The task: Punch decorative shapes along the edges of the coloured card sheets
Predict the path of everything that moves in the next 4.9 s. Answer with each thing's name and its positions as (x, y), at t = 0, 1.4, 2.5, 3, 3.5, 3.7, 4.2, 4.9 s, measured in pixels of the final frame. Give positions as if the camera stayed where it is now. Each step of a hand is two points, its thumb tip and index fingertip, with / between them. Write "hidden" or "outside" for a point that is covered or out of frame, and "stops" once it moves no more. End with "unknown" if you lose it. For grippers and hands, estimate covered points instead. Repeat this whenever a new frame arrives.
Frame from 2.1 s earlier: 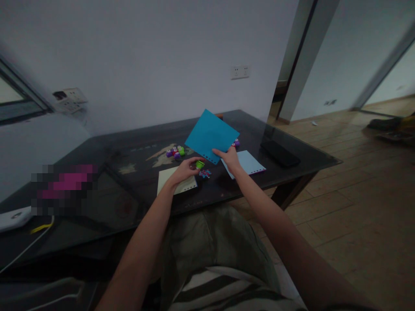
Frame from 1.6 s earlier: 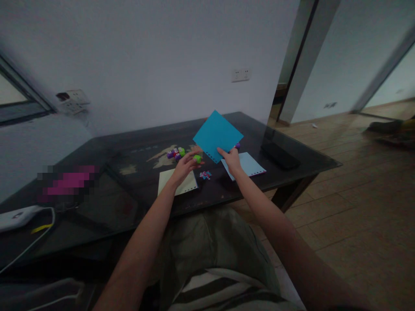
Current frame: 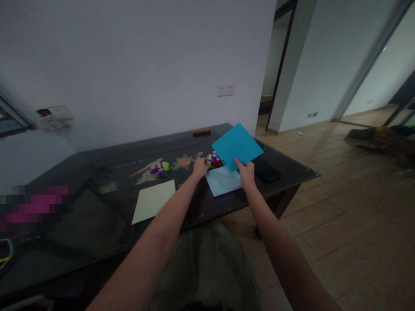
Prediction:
bright blue card sheet: (237, 147) (214, 165) (224, 175) (224, 179) stops
left hand: (210, 167)/(208, 163) (198, 166)/(198, 162) (210, 183)/(212, 178) (212, 187)/(212, 180) (212, 188)/(214, 185) (211, 186)/(213, 183) (204, 177)/(205, 171) unknown
right hand: (235, 160)/(235, 160) (221, 172)/(220, 165) (236, 168)/(236, 164) (236, 171)/(236, 168) stops

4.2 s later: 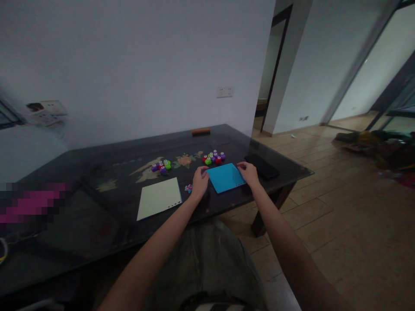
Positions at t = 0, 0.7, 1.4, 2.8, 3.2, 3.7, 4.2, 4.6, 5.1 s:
right hand: (240, 167)/(236, 165) (238, 168)/(235, 166) (235, 169)/(232, 167) (236, 165)/(233, 165) (181, 173)/(178, 172) (169, 188)/(170, 177) (167, 192)/(170, 179) (167, 192)/(169, 180) (170, 182)/(170, 179)

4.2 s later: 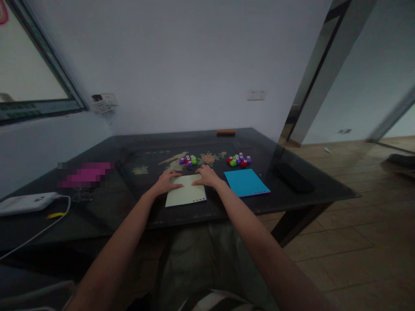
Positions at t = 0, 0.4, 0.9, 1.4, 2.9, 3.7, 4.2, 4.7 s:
pale yellow-green card sheet: (186, 189) (186, 190) (185, 188) (183, 180) (162, 153) (163, 153) (164, 154) (177, 153)
small green craft punch: (194, 161) (194, 161) (194, 161) (194, 161) (194, 161) (192, 158) (198, 161) (204, 166)
left hand: (182, 185)/(182, 176) (182, 185)/(182, 176) (181, 180)/(179, 174) (175, 170)/(171, 166) (173, 167)/(173, 165) (173, 168)/(174, 167) (174, 168)/(174, 167) (185, 166)/(186, 167)
right hand: (193, 185)/(195, 174) (193, 185)/(195, 175) (197, 176)/(196, 173) (194, 175)/(194, 176) (195, 160)/(195, 163) (191, 160)/(197, 160) unknown

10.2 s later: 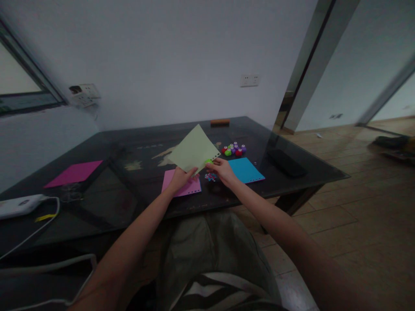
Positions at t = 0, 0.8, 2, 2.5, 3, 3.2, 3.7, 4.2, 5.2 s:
right hand: (206, 165)/(206, 161) (206, 165)/(207, 161) (206, 164)/(207, 162) (206, 164)/(207, 161) (206, 164)/(207, 161) (206, 164)/(207, 161) (207, 164)/(208, 161) (207, 164)/(208, 160) (211, 158)/(207, 160)

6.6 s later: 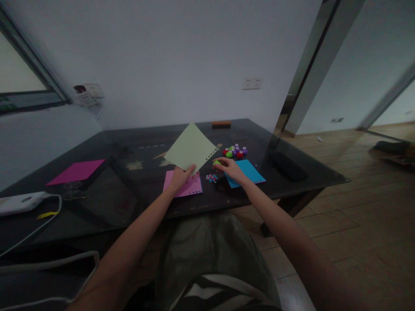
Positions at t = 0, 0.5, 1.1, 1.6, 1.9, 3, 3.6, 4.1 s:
pale yellow-green card sheet: (191, 149) (190, 148) (191, 149) (192, 150) (192, 150) (200, 155) (209, 157) (235, 157)
small green craft punch: (217, 163) (225, 153) (231, 152) (231, 152) (231, 153) hidden hidden hidden
left hand: (194, 166)/(193, 162) (194, 166)/(195, 167) (194, 166)/(194, 168) (194, 167)/(194, 167) (195, 167)/(195, 170) (199, 171)/(199, 173) (197, 166)/(195, 164) (223, 162)/(222, 156)
right hand: (215, 165)/(212, 161) (221, 158)/(223, 151) (230, 154)/(230, 150) (230, 156)/(229, 152) (231, 156)/(229, 153) (215, 150)/(216, 150) (222, 154)/(224, 151) (247, 153)/(247, 150)

